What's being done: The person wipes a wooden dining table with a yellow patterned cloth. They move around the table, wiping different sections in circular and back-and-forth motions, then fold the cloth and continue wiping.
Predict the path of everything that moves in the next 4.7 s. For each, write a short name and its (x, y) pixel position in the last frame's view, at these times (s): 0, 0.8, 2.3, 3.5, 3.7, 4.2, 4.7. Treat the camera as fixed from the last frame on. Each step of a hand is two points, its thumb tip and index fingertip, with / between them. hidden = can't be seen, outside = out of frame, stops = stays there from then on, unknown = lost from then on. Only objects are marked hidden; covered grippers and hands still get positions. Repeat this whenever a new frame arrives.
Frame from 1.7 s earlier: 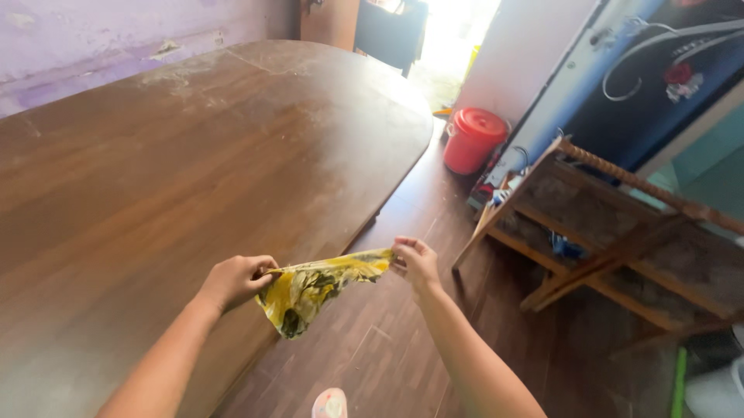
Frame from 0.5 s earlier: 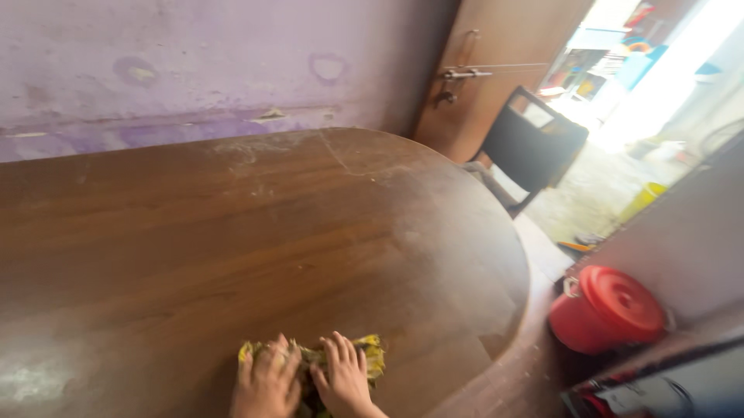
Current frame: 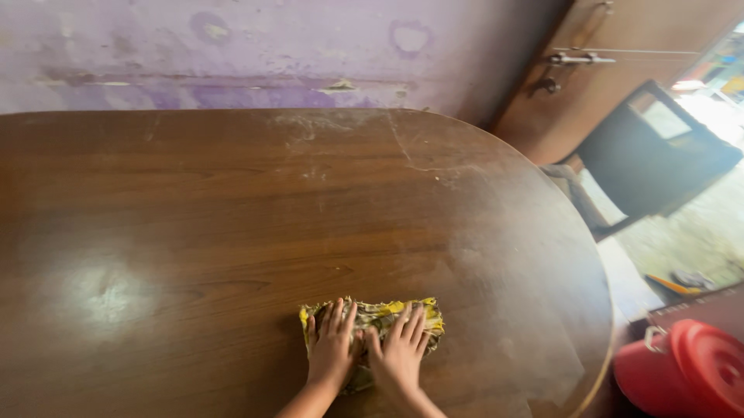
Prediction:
yellow patterned cloth: (370, 333) (329, 254) (361, 267) (266, 334) (284, 309) (538, 359) (330, 217)
left hand: (358, 330)/(352, 299) (129, 360)/(139, 349) (150, 317)/(146, 333) (195, 343)/(184, 313) (195, 333)/(187, 299) (210, 309)/(202, 293) (295, 243)/(276, 227)
right hand: (369, 325)/(406, 299) (320, 258)/(322, 250) (350, 268)/(358, 242) (263, 346)/(265, 325) (290, 295)/(290, 289) (539, 337)/(545, 330) (314, 225)/(308, 205)

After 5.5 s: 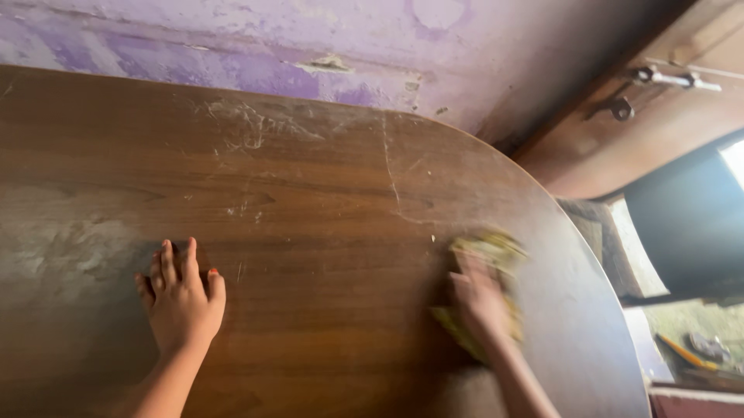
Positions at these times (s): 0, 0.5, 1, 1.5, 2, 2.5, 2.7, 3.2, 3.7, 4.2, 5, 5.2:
yellow patterned cloth: (481, 290) (312, 152) (591, 332) outside outside (485, 417) (426, 413) outside hidden hidden hidden hidden
left hand: (211, 274)/(189, 242) (216, 260)/(200, 234) (211, 246)/(188, 219) (357, 293)/(367, 265) (429, 329)/(440, 269) outside outside unknown
right hand: (456, 282)/(463, 255) (294, 158)/(293, 137) (580, 297)/(600, 303) outside outside outside outside outside unknown

